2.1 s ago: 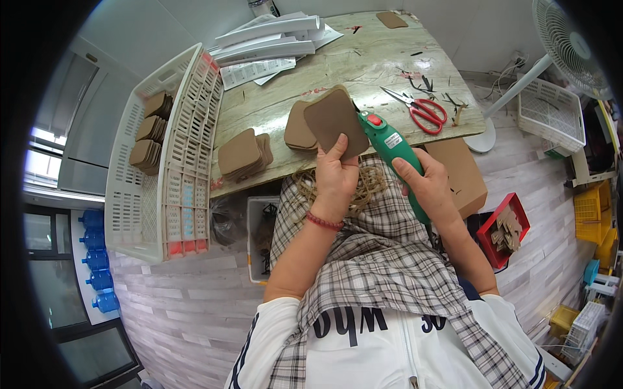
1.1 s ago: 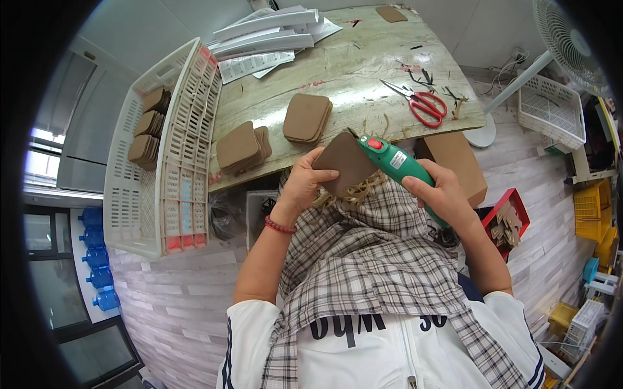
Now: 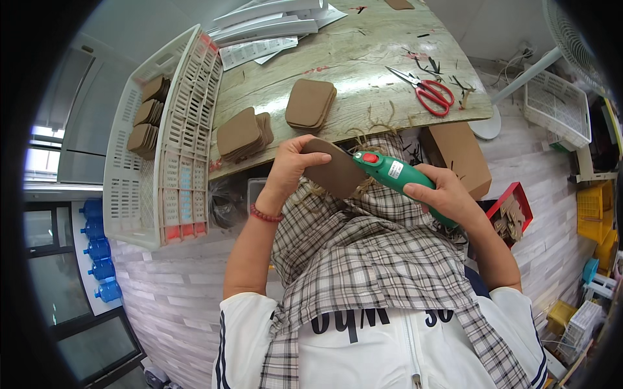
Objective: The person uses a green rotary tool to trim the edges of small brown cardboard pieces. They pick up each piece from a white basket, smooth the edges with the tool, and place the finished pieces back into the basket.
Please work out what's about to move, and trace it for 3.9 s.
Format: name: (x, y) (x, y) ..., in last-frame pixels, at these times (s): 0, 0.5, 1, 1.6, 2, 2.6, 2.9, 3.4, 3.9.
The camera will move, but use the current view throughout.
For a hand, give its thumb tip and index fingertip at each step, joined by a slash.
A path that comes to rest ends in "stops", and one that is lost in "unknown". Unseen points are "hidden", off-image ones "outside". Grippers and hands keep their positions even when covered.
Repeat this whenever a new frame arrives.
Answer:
green electric trimming tool: (401, 175) (385, 176) (397, 155) (401, 158) (402, 143) (402, 139) (409, 129) (417, 152) (407, 156)
brown cardboard piece: (333, 168) (334, 189) (239, 130) stops
brown cardboard piece: (310, 102) (310, 102) (310, 102) (316, 92) (310, 76) (333, 89) (354, 104) (340, 125) (349, 153)
left hand: (327, 158)/(329, 149) (336, 177)/(339, 166) (229, 127)/(212, 114) (317, 107)/(301, 104) (318, 93)/(307, 81) (340, 104)/(326, 90) (358, 120)/(347, 105) (331, 137)/(329, 115) (337, 162)/(342, 141)
right hand: (405, 189)/(405, 184) (390, 188)/(389, 180) (403, 169)/(401, 167) (403, 168)/(402, 169) (401, 157)/(401, 152) (400, 153)/(402, 148) (408, 142)/(410, 138) (421, 167)/(421, 162) (409, 168)/(410, 166)

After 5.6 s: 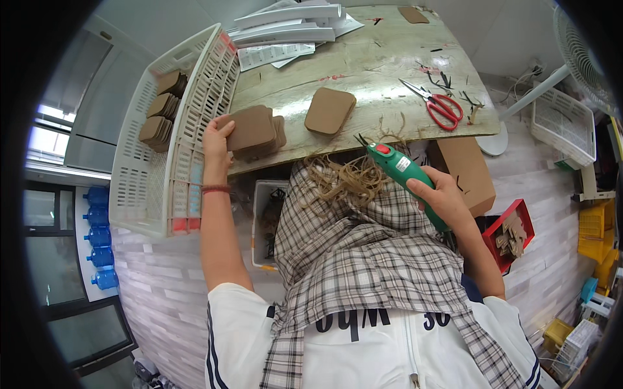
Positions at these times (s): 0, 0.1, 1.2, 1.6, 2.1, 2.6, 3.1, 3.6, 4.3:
green electric trimming tool: (407, 172) (407, 172) (415, 161) (414, 159) (420, 145) (434, 166) (423, 170) (424, 178) (416, 186)
brown cardboard piece: (330, 110) (330, 110) (338, 93) (345, 97) (372, 118) (360, 132) (367, 158) (348, 162) (352, 175)
left hand: (241, 123)/(236, 113) (237, 123)/(230, 113) (342, 106)/(328, 93) (348, 108)/(335, 96) (374, 133)/(366, 118) (352, 144)/(351, 121) (358, 169)/(363, 147) (338, 160)/(335, 150) (347, 165)/(348, 155)
right hand: (408, 183)/(408, 182) (409, 183)/(409, 182) (413, 173)/(415, 170) (413, 171)/(414, 166) (420, 157)/(421, 153) (435, 180)/(435, 177) (423, 185)/(427, 180) (426, 190)/(425, 190) (419, 200)/(418, 195)

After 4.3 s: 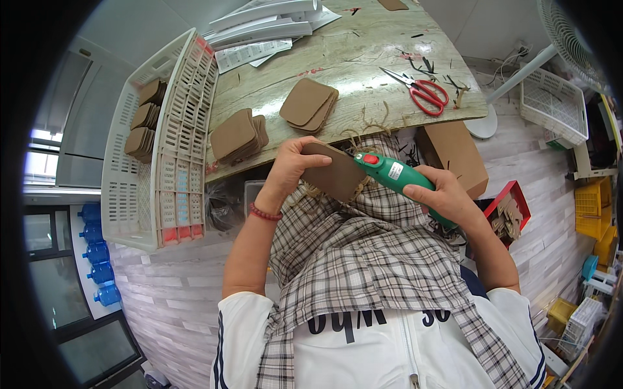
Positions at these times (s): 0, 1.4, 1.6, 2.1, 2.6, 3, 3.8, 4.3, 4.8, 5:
green electric trimming tool: (401, 176) (395, 182) (391, 180) (393, 165) (396, 163) (398, 161) (392, 141) (397, 128) (410, 141) (411, 157)
brown cardboard piece: (333, 171) (324, 175) (326, 178) (235, 138) (229, 133) stops
brown cardboard piece: (305, 102) (305, 102) (305, 102) (305, 102) (305, 102) (310, 99) (318, 89) (341, 108) (337, 123) (333, 132)
left hand: (329, 161)/(328, 150) (320, 165)/(316, 155) (324, 168)/(320, 156) (228, 130)/(222, 124) (280, 107)/(262, 89) (307, 111)/(289, 108) (325, 101)/(314, 91) (348, 121)/(336, 104) (336, 134)/(331, 117) (325, 144)/(325, 124)
right hand: (405, 190)/(405, 184) (399, 197)/(399, 184) (394, 196)/(395, 183) (395, 180)/(396, 174) (399, 175)/(401, 175) (399, 172)/(401, 171) (391, 154)/(392, 150) (397, 140)/(399, 139) (411, 153)/(411, 152) (412, 170)/(413, 165)

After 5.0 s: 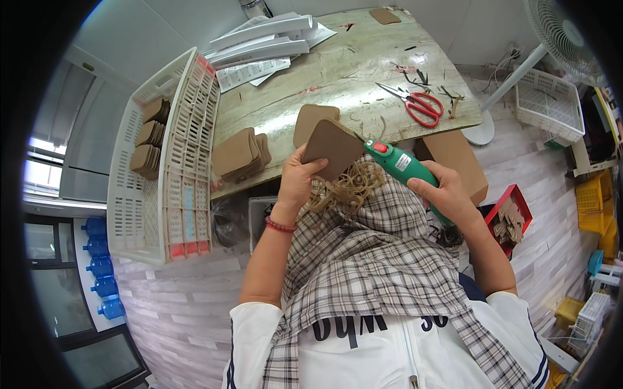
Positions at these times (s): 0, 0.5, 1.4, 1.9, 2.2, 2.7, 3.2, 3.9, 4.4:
green electric trimming tool: (408, 169) (396, 174) (391, 194) (380, 189) (387, 173) (399, 171) (395, 169) (390, 160) (396, 147)
brown cardboard piece: (333, 149) (342, 176) (318, 186) (337, 203) (260, 159) (235, 151) stops
brown cardboard piece: (311, 123) (311, 123) (311, 123) (311, 123) (311, 123) (311, 123) (307, 121) (317, 114) (345, 127)
left hand: (326, 161)/(325, 141) (331, 184)/(336, 168) (310, 175)/(308, 166) (330, 189)/(331, 178) (247, 150)/(246, 141) (306, 134)/(286, 118) (312, 130)/(300, 133) (327, 124)/(310, 110) (353, 141)/(336, 123)
right hand: (409, 182)/(411, 177) (400, 189)/(401, 184) (396, 205)/(396, 201) (384, 201)/(385, 197) (388, 186)/(387, 180) (402, 183)/(405, 185) (396, 179)/(399, 180) (392, 172)/(393, 171) (397, 159)/(398, 158)

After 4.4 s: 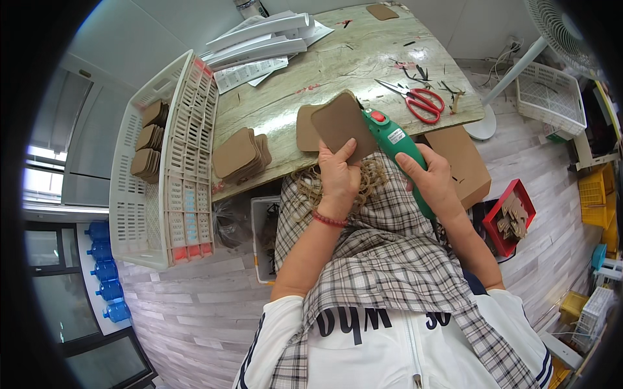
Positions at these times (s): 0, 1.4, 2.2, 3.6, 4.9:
green electric trimming tool: (397, 145) (404, 179) (392, 192) (403, 181) (390, 152)
brown cardboard piece: (344, 126) (338, 181) (337, 194) (230, 155) (230, 155)
brown cardboard piece: (308, 128) (308, 128) (308, 128) (308, 128) (314, 103)
left hand: (353, 140)/(335, 122) (328, 185)/(327, 169) (334, 182)/(333, 174) (271, 131)/(251, 120) (324, 112)/(315, 104)
right hand: (398, 158)/(399, 156) (407, 191)/(407, 189) (397, 204)/(398, 197) (405, 193)/(407, 187) (390, 165)/(393, 160)

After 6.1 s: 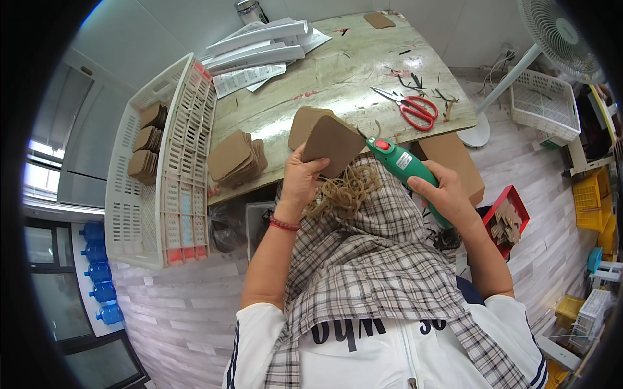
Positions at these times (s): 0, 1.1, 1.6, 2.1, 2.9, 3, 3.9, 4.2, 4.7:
green electric trimming tool: (408, 168) (400, 190) (393, 197) (382, 195) (395, 174) (394, 175) (390, 162) (388, 159) (395, 146)
brown cardboard piece: (333, 146) (319, 183) (326, 194) (335, 210) (230, 155) (230, 155) hidden hidden hidden
brown cardboard piece: (305, 124) (305, 124) (305, 124) (305, 124) (305, 124) (305, 124) (308, 109) (318, 115) (346, 133)
left hand: (327, 159)/(324, 138) (308, 174)/(308, 166) (318, 180)/(319, 173) (331, 196)/(333, 186) (301, 137)/(280, 125) (306, 138)/(284, 128) (316, 119)/(306, 111) (328, 125)/(316, 116) (354, 145)/(344, 133)
right hand: (410, 179)/(412, 178) (404, 200)/(404, 200) (398, 208)/(397, 203) (386, 206)/(386, 201) (397, 186)/(398, 186) (397, 186)/(398, 186) (388, 175)/(391, 170) (387, 172)/(390, 168) (394, 157)/(397, 154)

